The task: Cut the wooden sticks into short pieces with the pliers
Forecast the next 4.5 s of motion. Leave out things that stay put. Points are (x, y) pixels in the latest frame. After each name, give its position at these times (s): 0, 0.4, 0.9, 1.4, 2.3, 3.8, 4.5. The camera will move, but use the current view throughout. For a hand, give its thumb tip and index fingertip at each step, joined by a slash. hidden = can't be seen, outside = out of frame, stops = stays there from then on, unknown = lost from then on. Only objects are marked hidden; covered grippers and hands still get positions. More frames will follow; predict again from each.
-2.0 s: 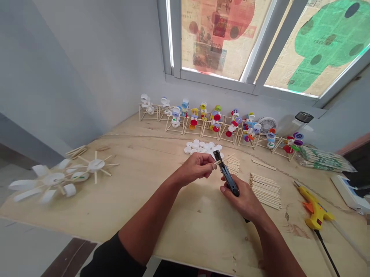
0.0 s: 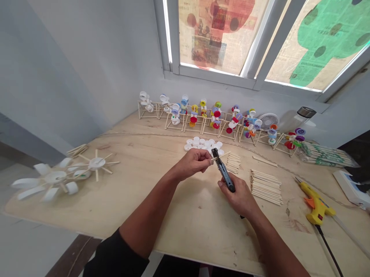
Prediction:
thin wooden sticks: (214, 158) (218, 157) (222, 156) (223, 155) (224, 153) (222, 156) (223, 156)
left hand: (216, 163)/(212, 167) (214, 157)/(211, 164) (217, 156)/(214, 160) (218, 159)/(217, 162) (216, 155)/(217, 156) (216, 160)/(217, 161) (217, 161)/(218, 159)

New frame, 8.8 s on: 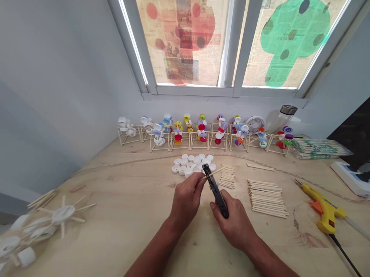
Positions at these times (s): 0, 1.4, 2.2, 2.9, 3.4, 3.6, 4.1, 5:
black cutting pliers: (220, 200) (219, 200) (219, 199) (222, 196) (221, 196) (227, 208) (230, 210) (232, 210)
thin wooden sticks: (212, 174) (212, 176) (212, 175) (213, 172) (209, 173) (212, 182) (215, 185) (217, 184)
left hand: (205, 180)/(206, 183) (202, 182)/(206, 185) (204, 182)/(204, 187) (205, 181)/(208, 175) (203, 180)/(206, 179) (207, 187)/(210, 188) (211, 190)/(213, 190) (212, 189)/(213, 191)
right hand: (213, 204)/(219, 209) (215, 206)/(220, 206) (214, 205)/(220, 208) (215, 201)/(221, 206) (214, 202)/(217, 206) (218, 211)/(221, 219) (224, 218)/(226, 223) (224, 217)/(225, 221)

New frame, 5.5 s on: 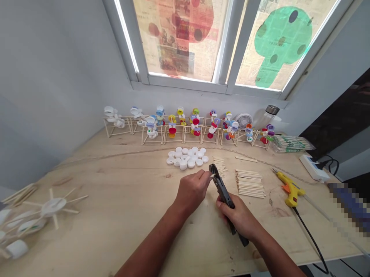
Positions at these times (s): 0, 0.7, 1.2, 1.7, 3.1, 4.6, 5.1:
thin wooden sticks: (214, 175) (219, 176) (218, 175) (220, 176) (222, 178) (209, 175) (212, 175)
left hand: (210, 179)/(209, 180) (213, 181)/(212, 182) (213, 181)/(213, 180) (214, 182)/(214, 180) (215, 184)/(218, 180) (206, 177)/(205, 183) (210, 178)/(209, 179)

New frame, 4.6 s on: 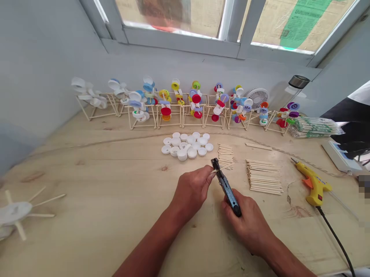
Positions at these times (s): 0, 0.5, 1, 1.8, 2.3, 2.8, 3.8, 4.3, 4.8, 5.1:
black cutting pliers: (231, 198) (236, 199) (234, 198) (228, 194) (236, 201) (239, 209) (240, 206) (244, 211) (246, 222) (249, 222)
thin wooden sticks: (216, 172) (220, 173) (219, 172) (211, 169) (218, 172) (231, 178) (229, 176) (229, 177) (233, 181) (237, 183)
left hand: (213, 175)/(212, 182) (218, 178)/(216, 177) (216, 177)/(213, 181) (209, 175)/(209, 174) (215, 177)/(214, 176) (223, 185)/(222, 190) (223, 182)/(220, 188) (224, 182)/(222, 184) (228, 187)/(223, 187) (229, 189)/(224, 196)
right hand: (225, 204)/(227, 210) (228, 205)/(229, 210) (228, 204)/(229, 209) (225, 200)/(228, 206) (229, 206)/(228, 208) (234, 215)/(234, 216) (234, 212)/(235, 212) (237, 216)/(234, 217) (237, 227)/(230, 219) (240, 228)/(236, 230)

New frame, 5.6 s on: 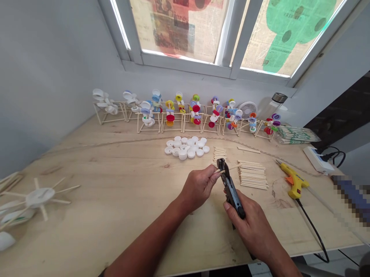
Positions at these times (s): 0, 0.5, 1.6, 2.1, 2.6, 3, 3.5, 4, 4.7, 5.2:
black cutting pliers: (235, 199) (233, 198) (233, 199) (230, 196) (226, 193) (224, 193) (224, 191) (221, 195) (218, 191) (217, 190)
thin wooden sticks: (224, 171) (226, 171) (227, 171) (221, 170) (212, 169) (209, 169) (209, 170) (210, 173) hidden hidden
left hand: (219, 175)/(214, 183) (219, 175)/(217, 182) (219, 176)/(218, 182) (216, 174)/(211, 182) (211, 172)/(208, 180) (210, 172)/(206, 179) (210, 173)/(208, 178) (210, 176)/(208, 177) (205, 178)/(206, 178) (203, 178)/(206, 177)
right hand: (228, 203)/(225, 204) (229, 202)/(226, 196) (230, 201)/(229, 198) (225, 200)/(225, 202) (222, 196)/(221, 201) (221, 196)/(220, 200) (223, 196)/(223, 199) (221, 196)/(222, 199) (217, 197)/(218, 195) (214, 197)/(214, 192)

